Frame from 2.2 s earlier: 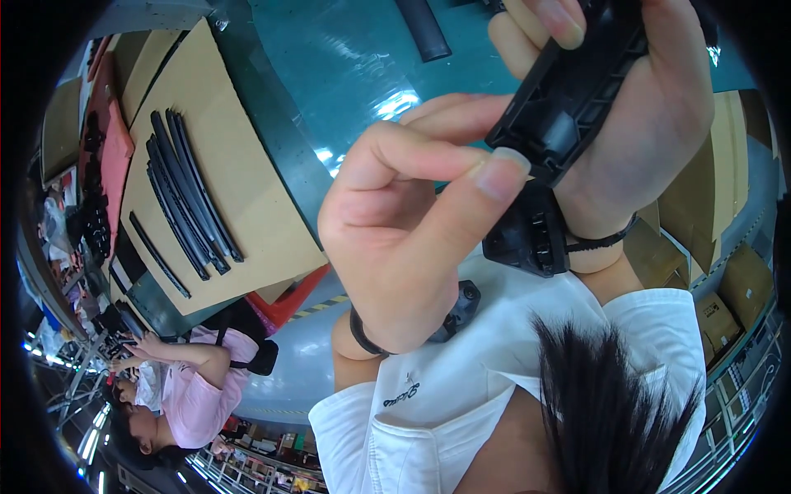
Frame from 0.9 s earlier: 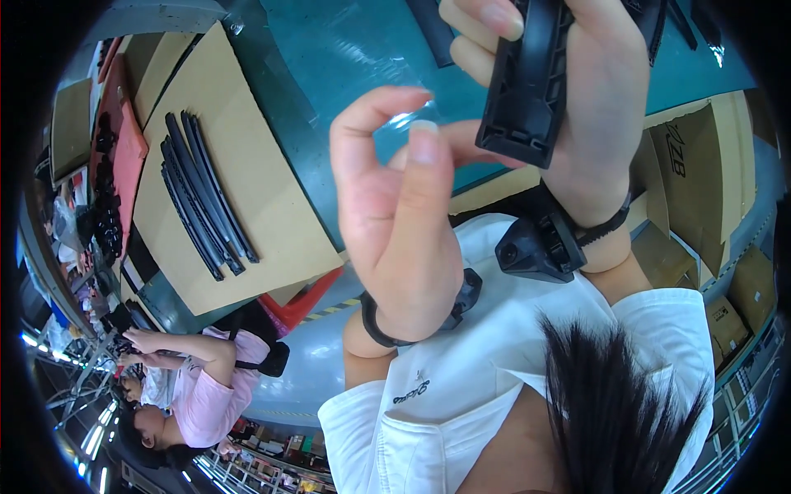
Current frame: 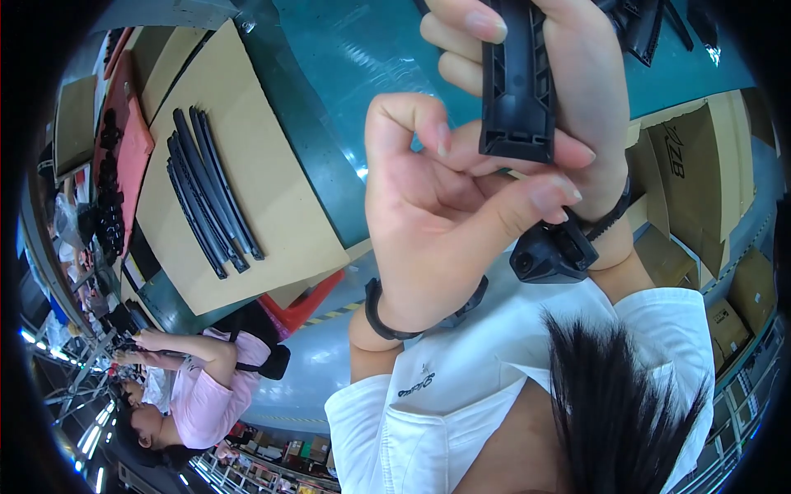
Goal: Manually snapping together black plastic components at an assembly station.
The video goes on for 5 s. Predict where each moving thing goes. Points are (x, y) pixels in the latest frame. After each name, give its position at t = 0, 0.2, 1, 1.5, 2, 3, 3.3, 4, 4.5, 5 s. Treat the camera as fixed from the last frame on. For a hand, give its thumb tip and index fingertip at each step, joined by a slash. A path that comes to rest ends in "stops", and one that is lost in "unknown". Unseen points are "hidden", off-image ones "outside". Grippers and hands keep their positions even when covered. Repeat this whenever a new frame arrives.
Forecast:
curved black plastic strip: (515, 56) (528, 62) (545, 106) (554, 87) (572, 109) (167, 242) (216, 190) stops
bundle of black plastic strips: hidden hidden hidden hidden hidden hidden hidden (402, 31) (549, 106) (507, 23)
left hand: (548, 168)/(450, 131) (519, 140)/(430, 122) (464, 132)/(405, 50) (487, 84)/(433, 21) (493, 97)/(497, 55) (183, 318)/(191, 311) (220, 283)/(223, 282) (446, 32)/(457, 20) (553, 85)/(563, 95) (518, 6)/(528, 18)
right hand: outside outside/(487, 4) (601, 120)/(490, 26) (582, 114)/(509, 26) (610, 178)/(559, 73) outside outside unknown

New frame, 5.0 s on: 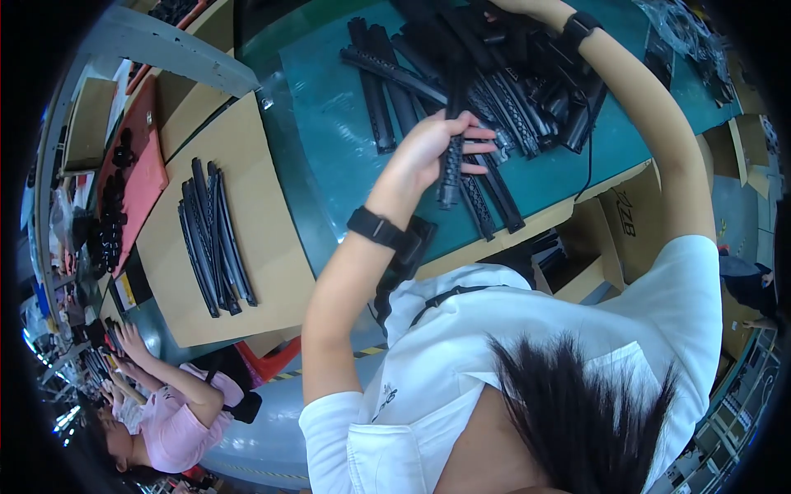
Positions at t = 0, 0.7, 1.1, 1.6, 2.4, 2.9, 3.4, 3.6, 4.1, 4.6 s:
bundle of black plastic strips: (455, 130) (398, 198) (381, 192) (387, 187) (385, 206) (432, 203) (490, 231) (494, 221) (490, 215) (477, 210)
curved black plastic strip: hidden (437, 162) (440, 76) (435, 63) (435, 63) hidden hidden hidden hidden hidden
left hand: (464, 114)/(472, 123) (382, 156)/(424, 165) (392, 215)/(413, 204) (387, 218)/(418, 211) (370, 199)/(408, 202) (471, 256)/(449, 239) (463, 272)/(455, 254) (407, 233)/(402, 219) (417, 214)/(418, 213) (407, 221)/(403, 220)
right hand: outside (450, 142)/(425, 138) (473, 48)/(447, 44) (378, 145)/(360, 114) (395, 192)/(385, 193) (415, 136)/(396, 135) (512, 151)/(503, 159) (490, 196)/(488, 197) (471, 204)/(470, 201) (457, 216)/(454, 213)

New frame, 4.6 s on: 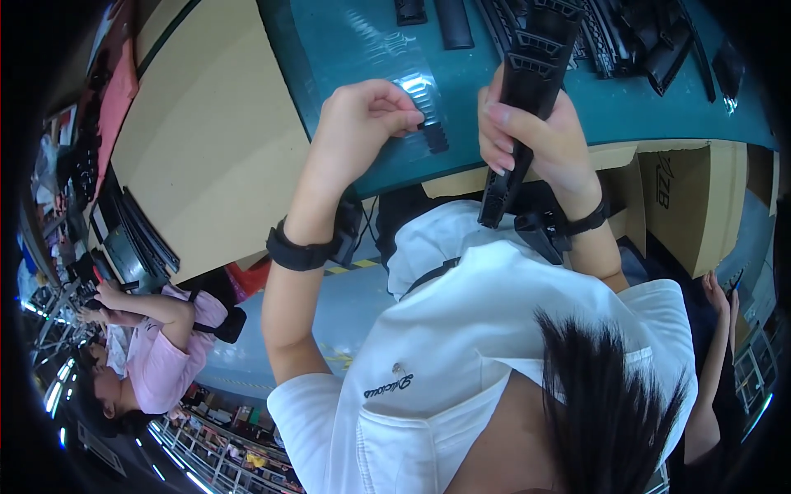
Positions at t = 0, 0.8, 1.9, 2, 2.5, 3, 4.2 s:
bundle of black plastic strips: (525, 111) (540, 111) (508, 111) (511, 110) (513, 110) (514, 111) (517, 121)
small black adhesive pad: (426, 123) (434, 100) hidden hidden hidden hidden hidden
left hand: (416, 115)/(411, 114) (427, 95)/(434, 67) (432, 36)/(419, 5) (438, 32)/(427, 4) (506, 19)/(492, 11) (505, 25)/(489, 19) (425, 19)/(455, 32)
right hand: (494, 114)/(489, 109) (495, 126)/(493, 110) (471, 180)/(476, 147) (472, 180)/(478, 145) (477, 177)/(481, 142) (478, 182)/(481, 144) (488, 165)/(492, 146)

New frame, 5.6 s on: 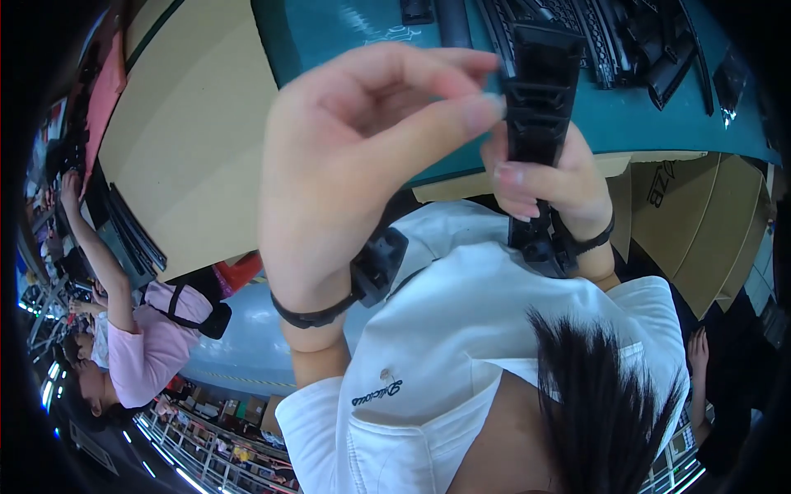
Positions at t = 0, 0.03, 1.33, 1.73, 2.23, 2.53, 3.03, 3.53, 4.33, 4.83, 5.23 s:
bundle of black plastic strips: (538, 136) (538, 133) (514, 131) (550, 116) (540, 126) (523, 132) (535, 139) (536, 151) (526, 111) (132, 173) (146, 182)
small black adhesive pad: hidden hidden hidden (399, 129) (410, 132) (451, 151) hidden hidden hidden hidden hidden
left hand: (466, 116)/(467, 102) (474, 110)/(474, 95) (442, 91)/(430, 78) (381, 113)/(370, 103) (400, 137)/(393, 132) (422, 148)/(414, 142) (485, 139)/(469, 128) (487, 153)/(471, 134) (363, 195)/(299, 91) (165, 199)/(161, 203) (325, 146)/(316, 126)
right hand: (504, 171)/(499, 160) (501, 176)/(496, 163) (464, 190)/(442, 115) (503, 152)/(503, 140) (504, 140)/(505, 138) (481, 161)/(475, 144) (481, 185)/(449, 101) (482, 198)/(454, 101) (418, 176)/(389, 154) unknown

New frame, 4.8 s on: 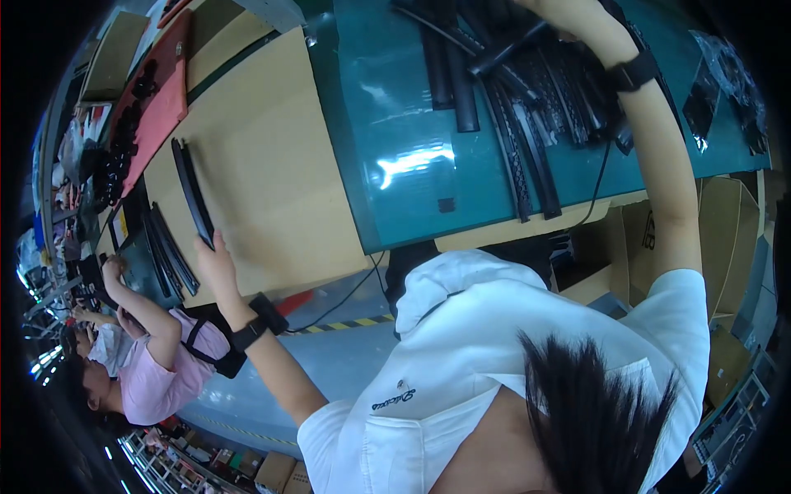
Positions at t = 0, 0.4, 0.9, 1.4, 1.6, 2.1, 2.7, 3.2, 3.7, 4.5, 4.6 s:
bundle of black plastic strips: (193, 194) (212, 204) stops
curved black plastic strip: hidden hidden hidden (582, 111) (559, 163) (513, 181) (493, 210) (495, 208) (493, 202) (489, 196) (498, 195)
left hand: (220, 226)/(213, 230) (389, 204)/(384, 188) (438, 198)/(446, 196) (438, 201)/(442, 196) (434, 209)/(432, 201) (437, 212)/(433, 208) (452, 174)/(452, 179) (451, 177)/(445, 182) (454, 165)/(444, 165) (458, 157)/(479, 146) (462, 157)/(491, 149)
right hand: (522, 9)/(548, 10) (522, 6)/(527, 5) (536, 13)/outside (573, 33)/(556, 46) (580, 125)/(563, 110) (515, 184)/(481, 184) (494, 236)/(476, 245) (492, 239)/(476, 242) (490, 233)/(478, 236) (488, 228)/(479, 225) (491, 228)/(481, 227)

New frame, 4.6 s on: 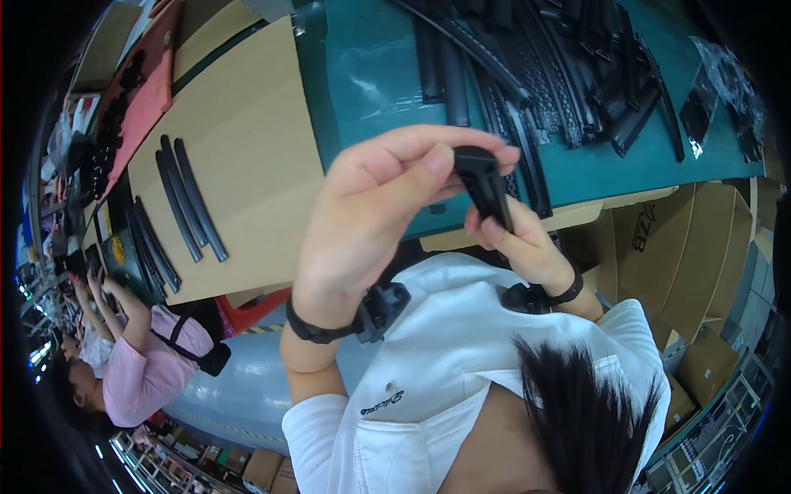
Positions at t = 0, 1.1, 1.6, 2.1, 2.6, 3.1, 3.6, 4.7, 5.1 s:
curved black plastic strip: (488, 191) (182, 131) (179, 193) stops
bundle of black plastic strips: hidden hidden hidden (528, 12) (484, 143) (458, 165) (432, 159) (474, 184) (503, 215)
left hand: (448, 146)/(481, 140) (182, 225)/(197, 231) (184, 227)/(174, 229) (347, 150)/(314, 110) (495, 167)/(493, 140) (483, 216)/(478, 184) (448, 184)/(455, 170) (505, 231)/(497, 233) (520, 293)/(502, 289)
right hand: (480, 228)/(468, 226) (612, 10)/outside (585, 31)/(575, 15) (552, 27)/(548, 3) (480, 85)/(459, 58) (479, 123)/(479, 79) (601, 91)/(555, 89) (465, 139)/(452, 120) (519, 139)/(489, 125)

